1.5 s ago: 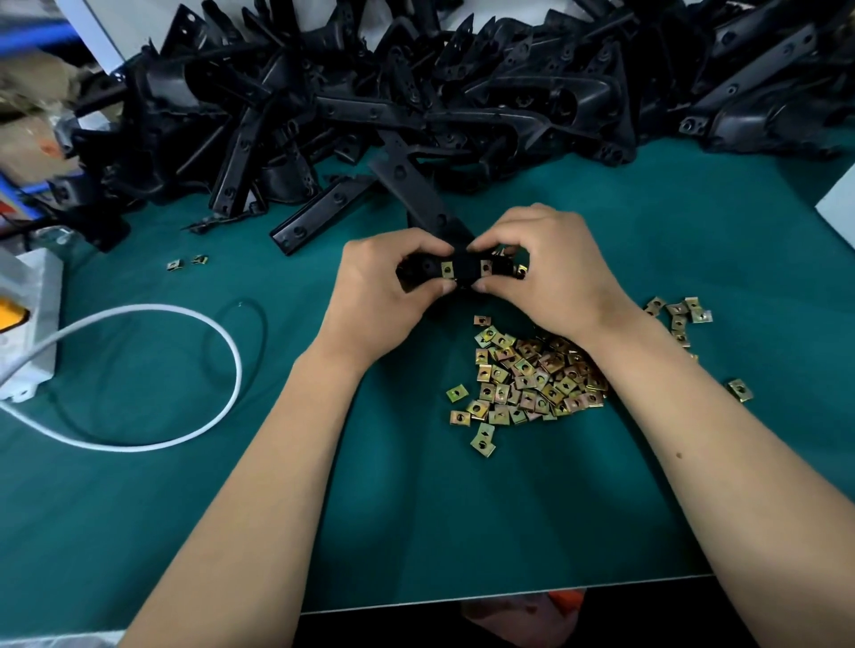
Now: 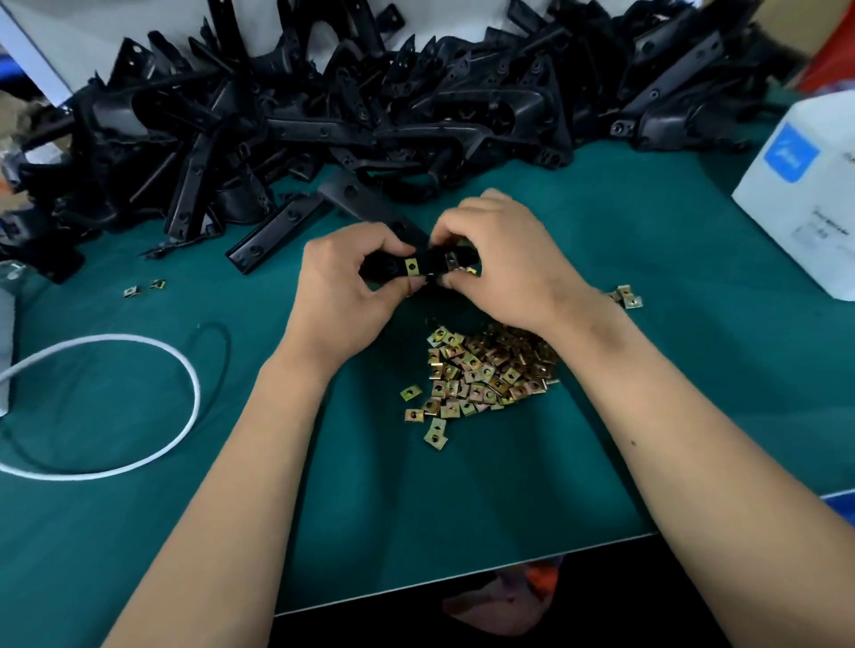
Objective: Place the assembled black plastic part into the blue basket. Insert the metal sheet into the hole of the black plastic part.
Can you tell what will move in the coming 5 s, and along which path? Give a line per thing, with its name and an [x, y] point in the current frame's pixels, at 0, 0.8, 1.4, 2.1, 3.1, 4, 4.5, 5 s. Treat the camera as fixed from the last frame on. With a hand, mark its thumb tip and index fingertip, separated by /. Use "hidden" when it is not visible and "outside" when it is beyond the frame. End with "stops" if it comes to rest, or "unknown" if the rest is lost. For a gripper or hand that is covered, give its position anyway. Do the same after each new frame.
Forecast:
black plastic bracket: [398, 238] outside outside hidden hidden hidden hidden hidden
black plastic bracket: [285, 227] hidden hidden [273, 223] [210, 195] [364, 254] [356, 241] [366, 243]
brass metal clip: hidden hidden hidden hidden hidden [420, 235] [405, 248] [400, 261]
left hand: [419, 277]/[406, 259] outside outside [264, 248]/[253, 227] [240, 263]/[242, 248] [342, 281]/[356, 217] [402, 293]/[339, 190] [389, 274]/[353, 197]
right hand: [435, 277]/[431, 241] outside outside [345, 273]/[337, 256] [301, 288]/[294, 287] [427, 243]/[416, 227] [413, 245]/[403, 249] [407, 263]/[407, 251]

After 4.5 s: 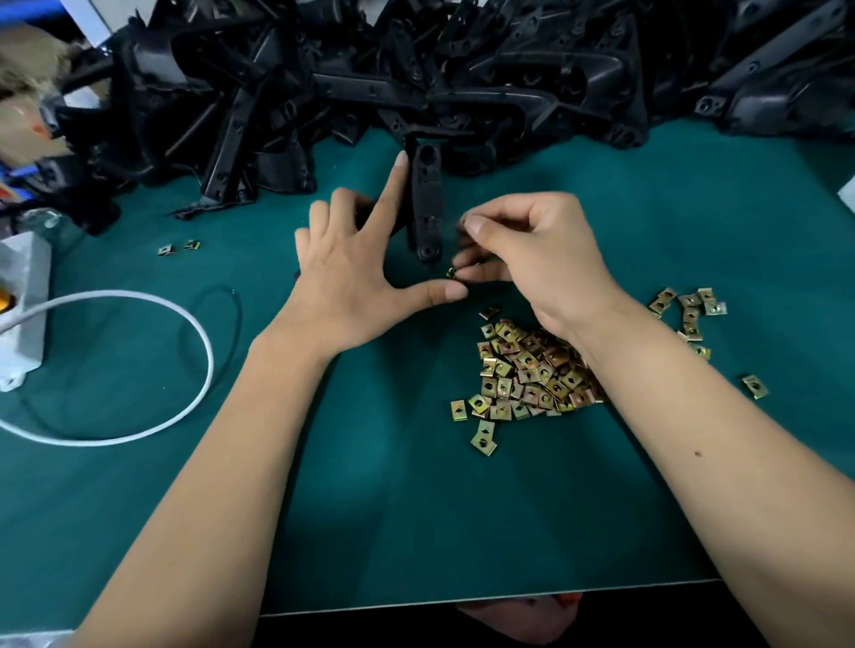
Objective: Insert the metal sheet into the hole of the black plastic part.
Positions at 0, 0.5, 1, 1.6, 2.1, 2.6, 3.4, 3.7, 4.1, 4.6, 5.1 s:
black plastic bracket: [412, 214] [422, 217] [433, 224] [400, 214] [423, 250] [437, 233] [441, 238] [447, 254] [445, 264] [443, 253] [442, 240]
brass metal clip: [462, 226] [455, 241] [457, 236] [415, 218] [445, 269] [459, 253] [465, 262] [463, 279] [458, 294] [458, 281] [462, 269]
brass metal clip: hidden hidden hidden hidden [471, 271] [473, 210] [480, 217] [485, 236] [483, 253] [480, 238] [474, 218]
left hand: [458, 276]/[395, 155] [445, 254]/[409, 164] [458, 254]/[426, 177] [428, 232]/[377, 165] [442, 247]/[404, 197] [448, 228]/[424, 221] [455, 237]/[430, 186] [458, 250]/[454, 197] [457, 267]/[460, 222] [454, 255]/[459, 209] [454, 240]/[448, 182]
right hand: [471, 224]/[460, 227] [462, 243]/[464, 229] [461, 238]/[481, 224] [477, 293]/[491, 290] [470, 283]/[478, 286] [484, 219]/[476, 212] [487, 222]/[483, 216] [491, 243]/[504, 198] [491, 257]/[497, 209] [486, 243]/[497, 204] [477, 221]/[491, 207]

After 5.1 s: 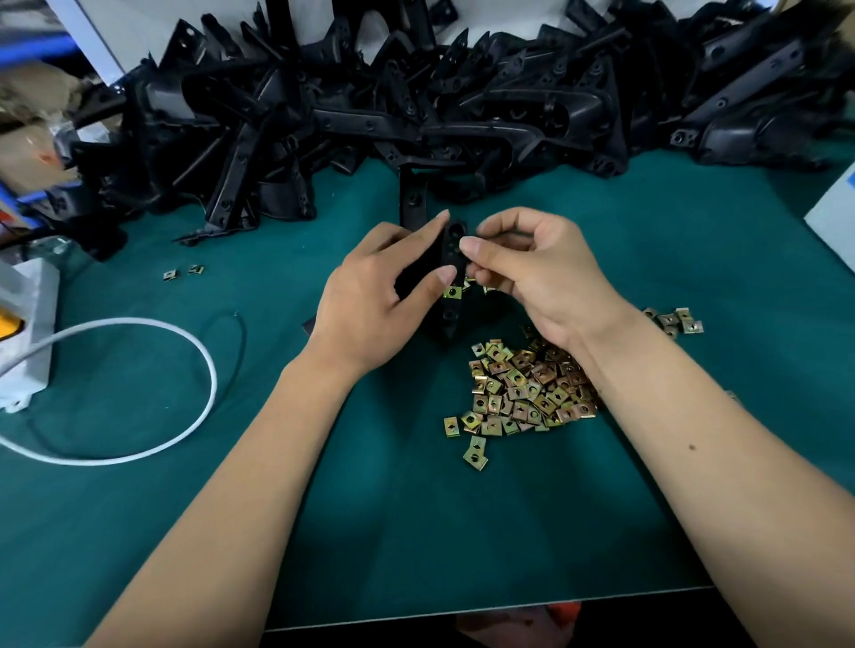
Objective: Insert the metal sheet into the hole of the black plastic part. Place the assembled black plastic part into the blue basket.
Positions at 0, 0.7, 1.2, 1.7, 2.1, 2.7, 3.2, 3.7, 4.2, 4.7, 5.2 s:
black plastic bracket: [434, 265] [432, 264] [435, 280] [442, 268] [435, 259] outside outside outside hidden hidden hidden
black plastic bracket: [414, 196] [414, 196] [414, 196] [414, 196] [414, 196] [414, 196] [414, 196] [414, 196] [414, 196] [414, 196] [373, 215]
brass metal clip: [453, 291] [452, 290] [451, 309] [463, 292] [456, 283] hidden hidden hidden hidden hidden hidden
brass metal clip: [464, 244] [468, 247] [470, 270] [461, 249] [453, 242] outside hidden hidden hidden hidden hidden
left hand: [445, 265]/[439, 212] [443, 265]/[436, 213] [448, 281]/[446, 231] [455, 266]/[442, 215] [448, 258]/[431, 206] outside outside outside [671, 188]/[690, 165] [376, 237]/[364, 185] [349, 234]/[337, 215]
right hand: [466, 247]/[479, 234] [471, 255]/[485, 232] [472, 274]/[490, 239] [465, 248]/[469, 243] [480, 233]/[461, 254] outside outside outside [665, 297]/[667, 302] [411, 348]/[420, 335] [424, 285]/[433, 291]

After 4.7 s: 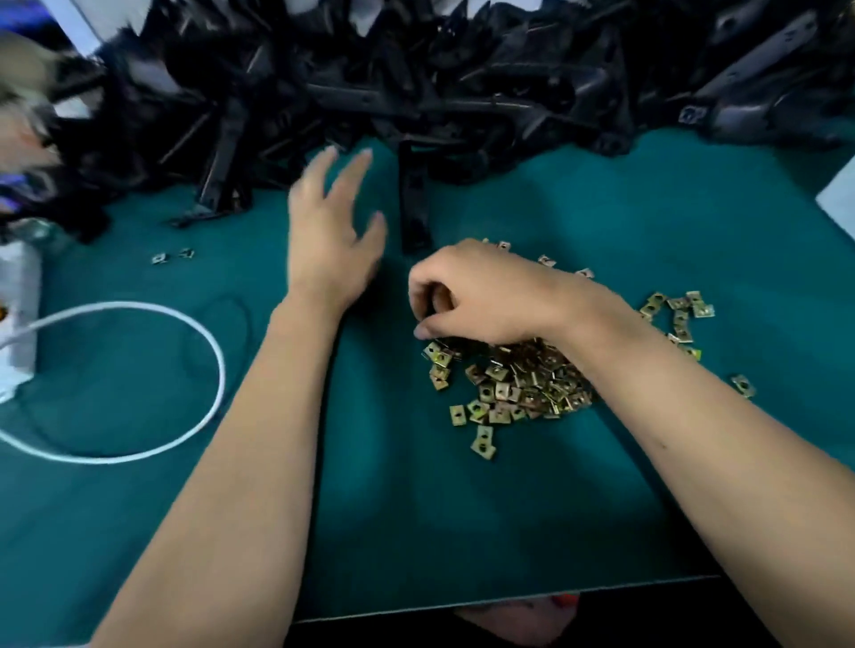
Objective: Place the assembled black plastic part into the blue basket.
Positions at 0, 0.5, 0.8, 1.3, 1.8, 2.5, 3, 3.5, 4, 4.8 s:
black plastic bracket: [415, 194] [370, 196] [401, 197] [416, 237] [415, 232] [406, 228] [426, 236] [428, 237] [413, 235] [393, 233]
brass metal clip: hidden [421, 275] [465, 213] [477, 215] [508, 202] [484, 216] [469, 225] [470, 231] [443, 233] [426, 225]
left hand: [374, 220]/[361, 164] [346, 216]/[333, 196] [360, 218]/[358, 204] [360, 247]/[366, 200] [466, 228]/[448, 209] [454, 241]/[429, 193] [476, 264]/[437, 162] [479, 267]/[439, 163] [459, 262]/[418, 157] [447, 255]/[376, 158]
right hand: [413, 335]/[423, 321] [426, 270]/[435, 276] [466, 233]/[458, 206] [482, 233]/[466, 208] [512, 199]/[504, 206] [488, 224]/[474, 207] [481, 226]/[474, 213] [477, 231]/[485, 211] [464, 230]/[473, 205] [483, 220]/[471, 208]

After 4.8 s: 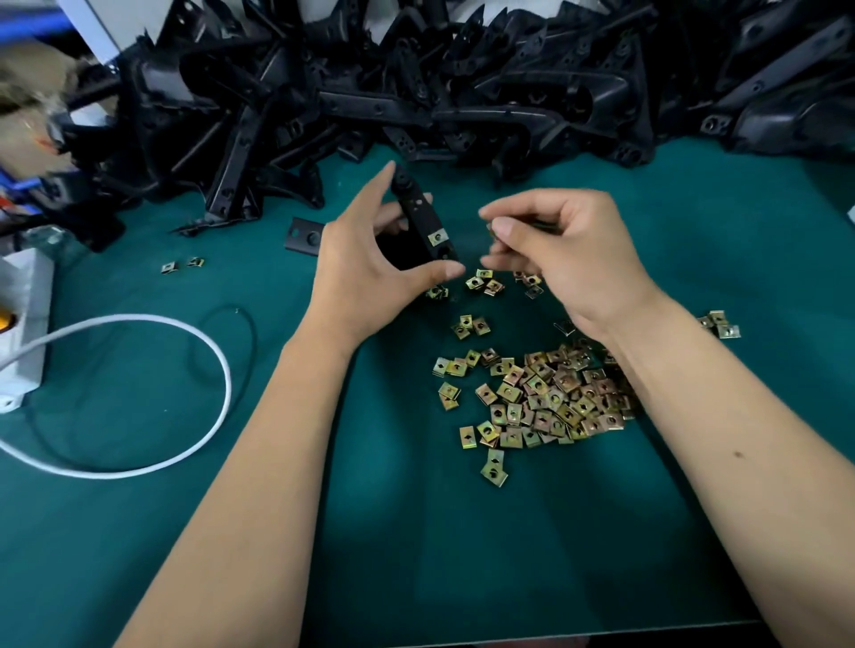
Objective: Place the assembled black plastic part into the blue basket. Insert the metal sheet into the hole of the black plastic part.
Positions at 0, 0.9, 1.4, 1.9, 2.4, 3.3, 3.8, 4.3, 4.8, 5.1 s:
black plastic bracket: [405, 243] [460, 260] [464, 262] [466, 261] [472, 261] [463, 252] [719, 221] outside outside outside
brass metal clip: [438, 236] [492, 265] [499, 266] [502, 261] [504, 268] [497, 251] hidden hidden hidden hidden
brass metal clip: [492, 227] [496, 220] [499, 220] [501, 215] [494, 223] [472, 217] [727, 164] hidden hidden hidden
left hand: [460, 268]/[389, 168] [509, 300]/[452, 177] [519, 301]/[457, 177] [523, 293]/[455, 176] [521, 303]/[458, 175] [519, 268]/[428, 171] [659, 231]/[662, 92] outside outside outside
right hand: [498, 232]/[485, 220] [502, 225]/[502, 213] [502, 230]/[504, 216] [507, 223]/[508, 212] [500, 226]/[500, 215] [493, 219]/[476, 209] [710, 228]/[721, 220] outside outside outside

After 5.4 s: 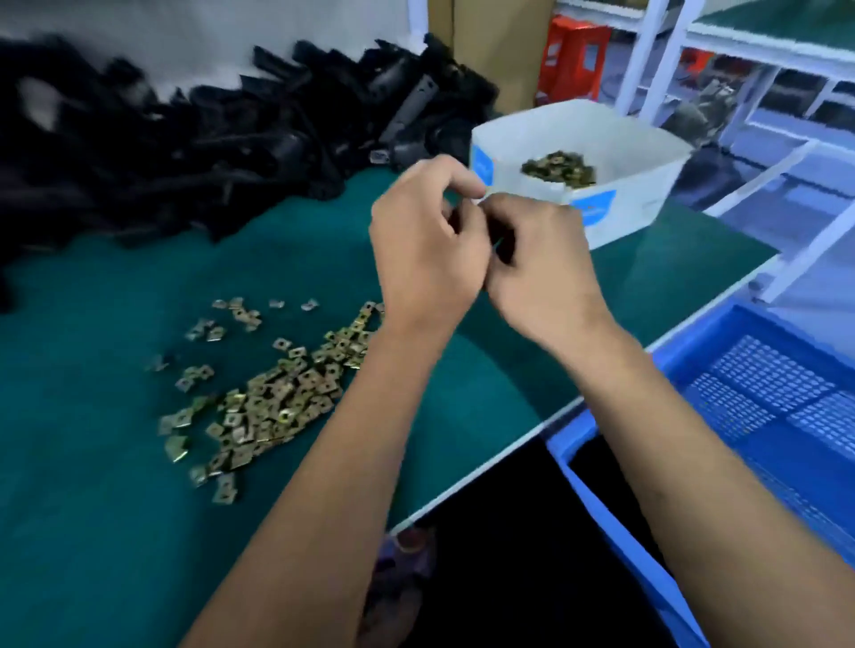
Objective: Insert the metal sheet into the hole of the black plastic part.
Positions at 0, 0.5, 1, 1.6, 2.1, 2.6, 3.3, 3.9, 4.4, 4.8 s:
black plastic bracket: outside outside outside [97, 200] [41, 299] [21, 312] [65, 295] [67, 293] [77, 290] [73, 288]
brass metal clip: hidden hidden hidden hidden hidden [173, 336] [167, 289] [164, 297] [170, 301] [161, 299]
left hand: [456, 215]/[477, 200] outside outside outside [84, 295]/[83, 293] [61, 293]/[76, 293] [134, 300]/[136, 298] [137, 302]/[139, 297] [150, 308]/[148, 304] [148, 307]/[145, 302]
right hand: [482, 239]/[465, 243] outside outside [125, 247]/[137, 222] [117, 309]/[144, 279] [186, 349]/[188, 338] [178, 290]/[159, 294] [174, 299]/[161, 299] [180, 303]/[167, 310] [173, 302]/[171, 307]

